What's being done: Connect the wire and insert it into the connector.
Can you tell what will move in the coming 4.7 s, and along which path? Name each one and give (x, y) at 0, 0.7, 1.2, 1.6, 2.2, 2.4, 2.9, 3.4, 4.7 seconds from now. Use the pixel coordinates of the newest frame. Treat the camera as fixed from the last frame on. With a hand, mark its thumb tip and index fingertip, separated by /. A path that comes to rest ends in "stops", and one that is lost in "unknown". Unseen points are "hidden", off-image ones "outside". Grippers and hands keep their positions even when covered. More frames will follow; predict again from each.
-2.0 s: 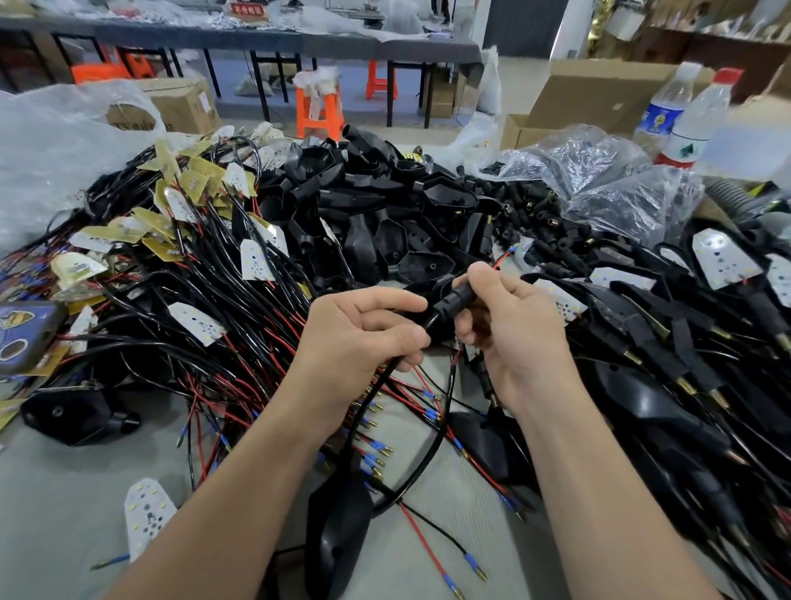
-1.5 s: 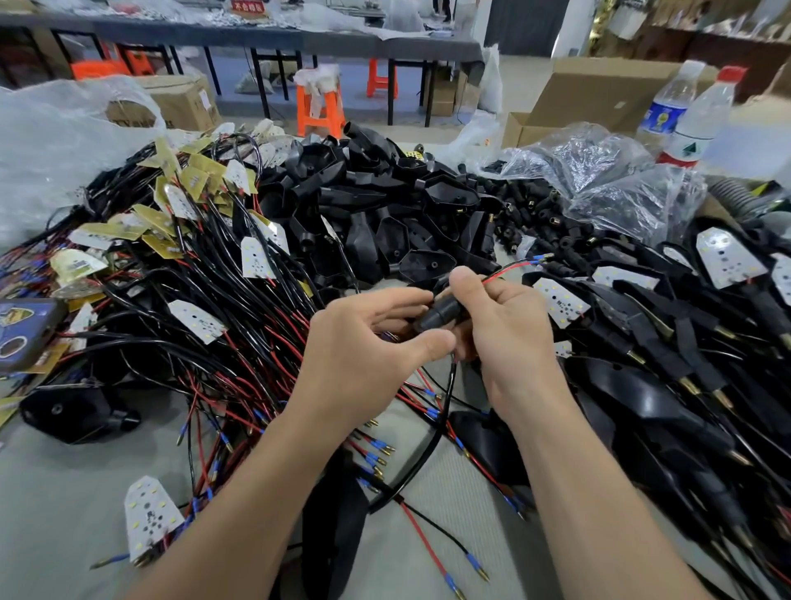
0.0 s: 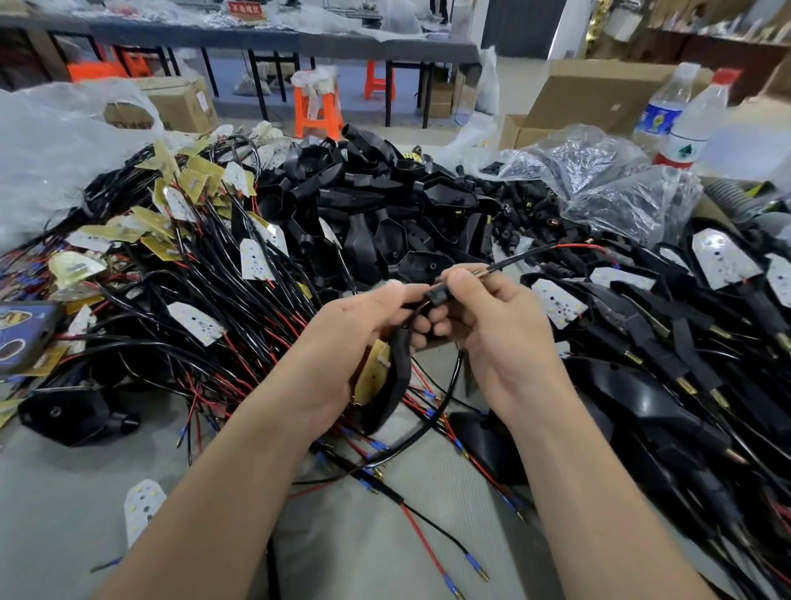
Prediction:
black mirror housing with LED board and cable: (387, 377) (392, 344) (381, 330) (376, 333) (371, 339) (369, 340) (377, 328) (397, 316) (456, 268)
black connector stem with brass tip: (442, 292) (477, 270) (458, 287) (454, 298) (441, 316) (438, 318) (441, 302) (464, 288) (556, 262)
left hand: (399, 288)/(434, 293) (409, 319)/(424, 316) (403, 333)/(420, 306) (405, 337)/(417, 312) (381, 345)/(402, 321) (372, 349)/(400, 327) (377, 339)/(412, 310) (384, 313)/(408, 296) (387, 242)/(436, 258)
right hand: (448, 278)/(443, 282) (490, 261)/(486, 253) (457, 288)/(462, 269) (449, 317)/(453, 286) (439, 343)/(436, 311) (433, 340)/(433, 312) (431, 326)/(425, 294) (452, 314)/(468, 276) (548, 249)/(543, 254)

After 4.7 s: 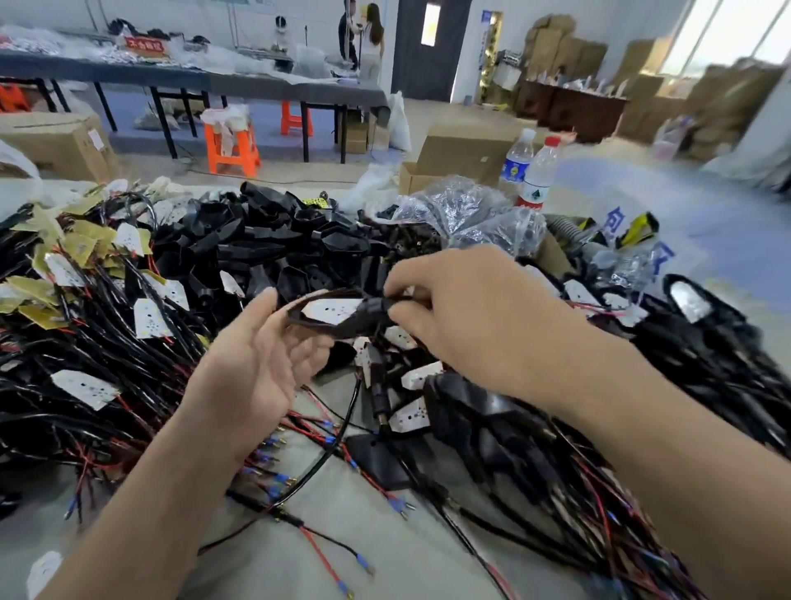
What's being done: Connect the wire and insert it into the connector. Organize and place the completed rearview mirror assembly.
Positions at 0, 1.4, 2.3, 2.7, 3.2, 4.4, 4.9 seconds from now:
black mirror housing with LED board and cable: (334, 312) (477, 284) stops
black connector stem with brass tip: (395, 306) (499, 318) stops
black cable with red lead and white LED board: hidden hidden (337, 232) (372, 253) (358, 314) (369, 304) (378, 301)
left hand: (276, 294)/(323, 302) (227, 333)/(209, 311) (273, 329)/(299, 330) (254, 313)/(271, 301) (257, 306)/(269, 288) (293, 384)/(312, 354) (292, 389)/(308, 351)
right hand: (389, 297)/(390, 299) (266, 319)/(284, 327) (343, 230)/(339, 221) (354, 271)/(342, 287) (346, 309)/(338, 327) (332, 323)/(342, 311) (339, 310)/(337, 314)

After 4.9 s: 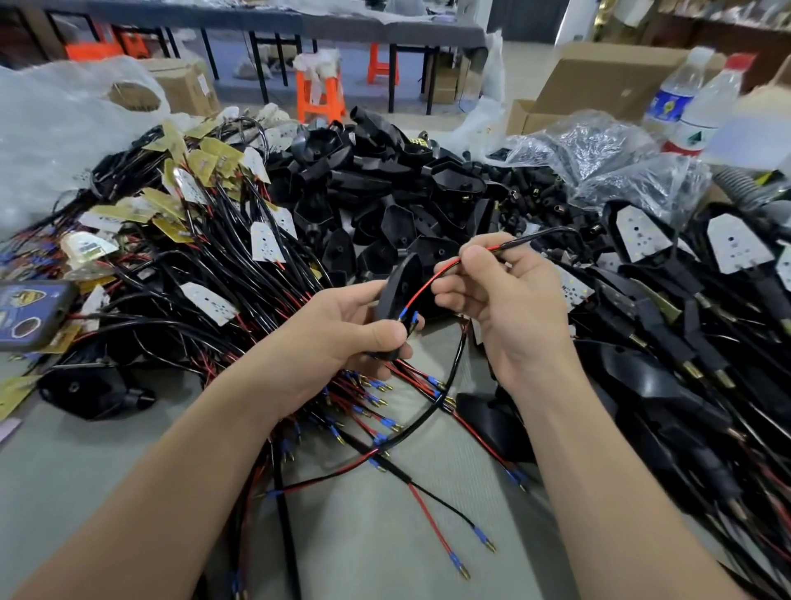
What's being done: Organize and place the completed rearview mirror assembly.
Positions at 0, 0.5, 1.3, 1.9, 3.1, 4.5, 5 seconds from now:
black cable with red lead and white LED board: (517, 241) (519, 253) (515, 247) (482, 202) (561, 295) (570, 314) (573, 317)
black mirror housing shell: (397, 301) (389, 278) (371, 272) (344, 265) (373, 267) (365, 258) (397, 270)
left hand: (410, 331)/(425, 292) (414, 312)/(408, 267) (387, 316)/(381, 241) (368, 307)/(357, 235) (394, 307)/(386, 244) (368, 295)/(387, 258) (387, 274)/(406, 285)
right hand: (464, 249)/(465, 252) (440, 278)/(450, 269) (434, 296)/(436, 286) (394, 254)/(385, 249) (455, 279)/(435, 278) (421, 288)/(419, 283) (425, 297)/(407, 295)

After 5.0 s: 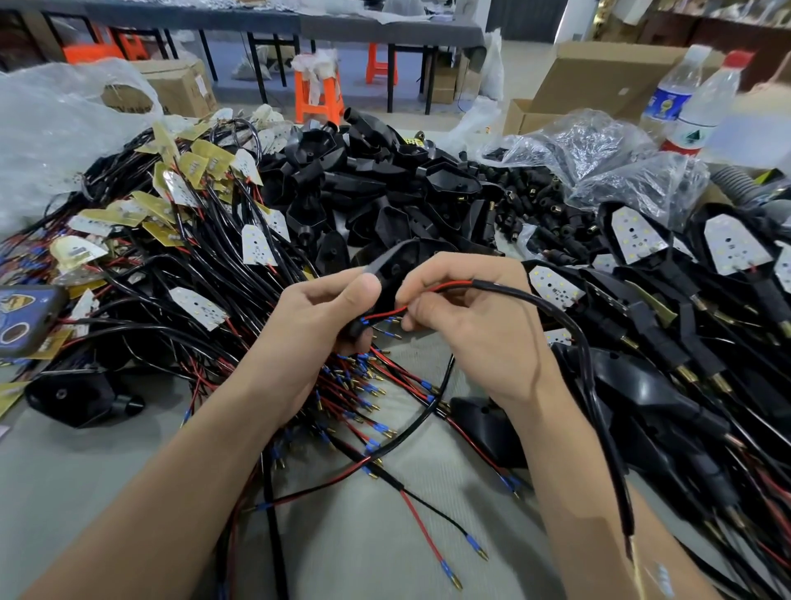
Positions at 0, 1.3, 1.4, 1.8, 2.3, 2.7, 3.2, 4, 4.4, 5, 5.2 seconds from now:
black cable with red lead and white LED board: (566, 322) (470, 313) (438, 304) (352, 267) (270, 307) (260, 344) (253, 344) (332, 278) (376, 290) (433, 325) (423, 322)
black mirror housing shell: (388, 275) (456, 275) (465, 272) (473, 278) (449, 291) (413, 275) (424, 316) (393, 382) (360, 445) (333, 472) (336, 468)
left hand: (378, 278)/(398, 289) (311, 281)/(340, 272) (279, 266)/(312, 262) (184, 249)/(226, 235) (411, 326)/(414, 259) (389, 299)/(396, 260) (390, 306)/(408, 275) (334, 262)/(358, 270) (384, 310)/(400, 304) (412, 366)/(419, 389) (411, 357)/(407, 383)
right hand: (417, 301)/(398, 300) (426, 286)/(423, 288) (444, 281)/(435, 274) (449, 291)/(433, 298) (430, 307)/(430, 319) (392, 315)/(386, 305) (424, 322)/(419, 302) (386, 394)/(375, 388) (404, 296)/(393, 308) (475, 254)/(463, 265) (470, 253)/(448, 259)

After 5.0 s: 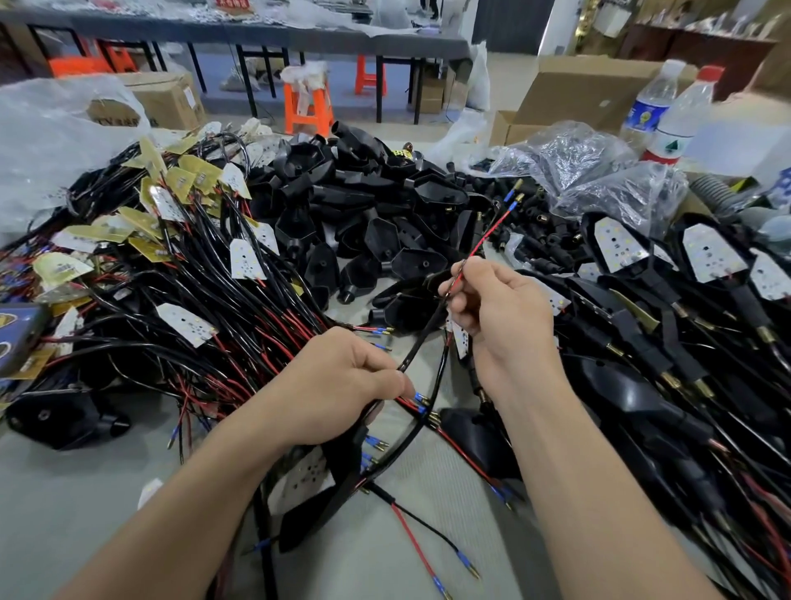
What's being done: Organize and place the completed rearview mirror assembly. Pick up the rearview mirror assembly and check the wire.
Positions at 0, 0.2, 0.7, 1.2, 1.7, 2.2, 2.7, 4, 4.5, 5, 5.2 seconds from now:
black cable with red lead and white LED board: (423, 336) (412, 334) (413, 337) (414, 352) (377, 389) (371, 402) (371, 407) (372, 402) (370, 401) (371, 407) (376, 399)
black mirror housing shell: (324, 489) (327, 485) (327, 489) (333, 497) (341, 536) (340, 543) (335, 543) (326, 554) (327, 553) (333, 552) (336, 551)
black connector stem with brass tip: hidden hidden hidden hidden hidden hidden hidden (447, 279) (450, 284) (415, 294) (427, 282)
left hand: (402, 378)/(409, 401) (401, 369)/(397, 396) (403, 378)/(372, 405) (404, 341)/(403, 366) (390, 291)/(390, 268) (384, 294)/(392, 275) (387, 291)/(398, 282) (392, 300)/(405, 289) (387, 294)/(397, 286) (417, 306)/(400, 254) (412, 315)/(410, 299)
right hand: (463, 266)/(451, 277) (458, 265)/(436, 271) (443, 280)/(433, 280) (435, 277)/(430, 283) (445, 244)/(438, 259) (533, 248)/(526, 249) (488, 216)/(476, 219) (462, 276)/(459, 262) (460, 283)/(458, 267) (423, 291)/(429, 270) (439, 278)/(453, 262)

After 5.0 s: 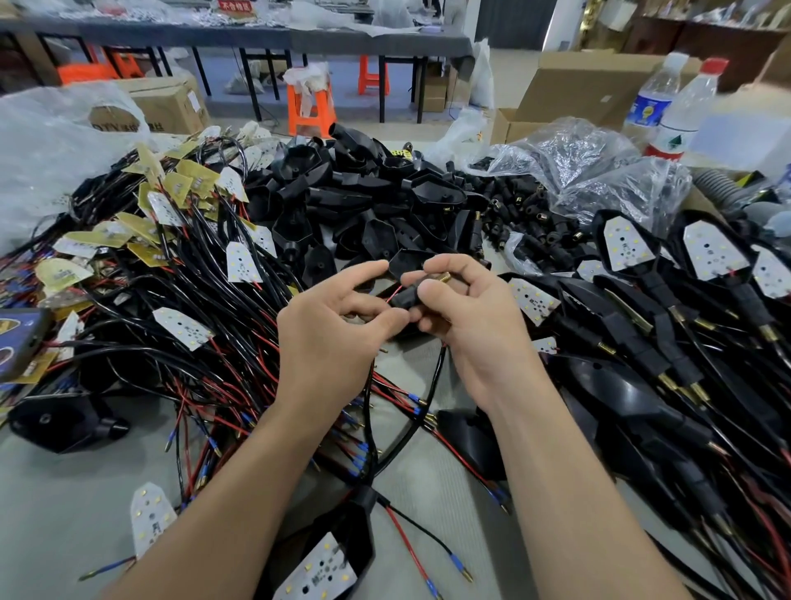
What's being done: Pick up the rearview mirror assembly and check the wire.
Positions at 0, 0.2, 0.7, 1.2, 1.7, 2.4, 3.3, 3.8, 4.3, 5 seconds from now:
black cable with red lead and white LED board: (367, 408) (372, 401) (375, 405) (360, 404) (376, 406) (379, 406) (425, 415) (423, 413) (431, 414) (404, 426)
black mirror housing shell: (329, 554) (332, 553) (335, 553) (352, 554) (361, 565) (364, 566) (369, 569) (378, 563) (384, 566) (400, 583)
black connector stem with brass tip: (412, 294) (423, 283) (419, 301) (425, 312) (451, 304) (455, 304) (457, 300) (437, 297) (428, 299) (416, 299)
left hand: (413, 307)/(394, 254) (409, 316)/(405, 300) (422, 329)/(409, 330) (393, 291)/(410, 280) (368, 301)/(362, 251) (363, 275)/(369, 258) (399, 316)/(415, 318) (404, 319)/(413, 325) (398, 328)/(406, 325) (414, 331)/(408, 326)
right hand: (420, 292)/(424, 270) (435, 278)/(449, 262) (435, 267)/(417, 279) (436, 269)/(414, 284) (462, 277)/(439, 281) (475, 254)/(468, 305) (475, 253)/(458, 288) (454, 259)/(442, 286) (446, 262)/(438, 290) (435, 263)/(425, 276)

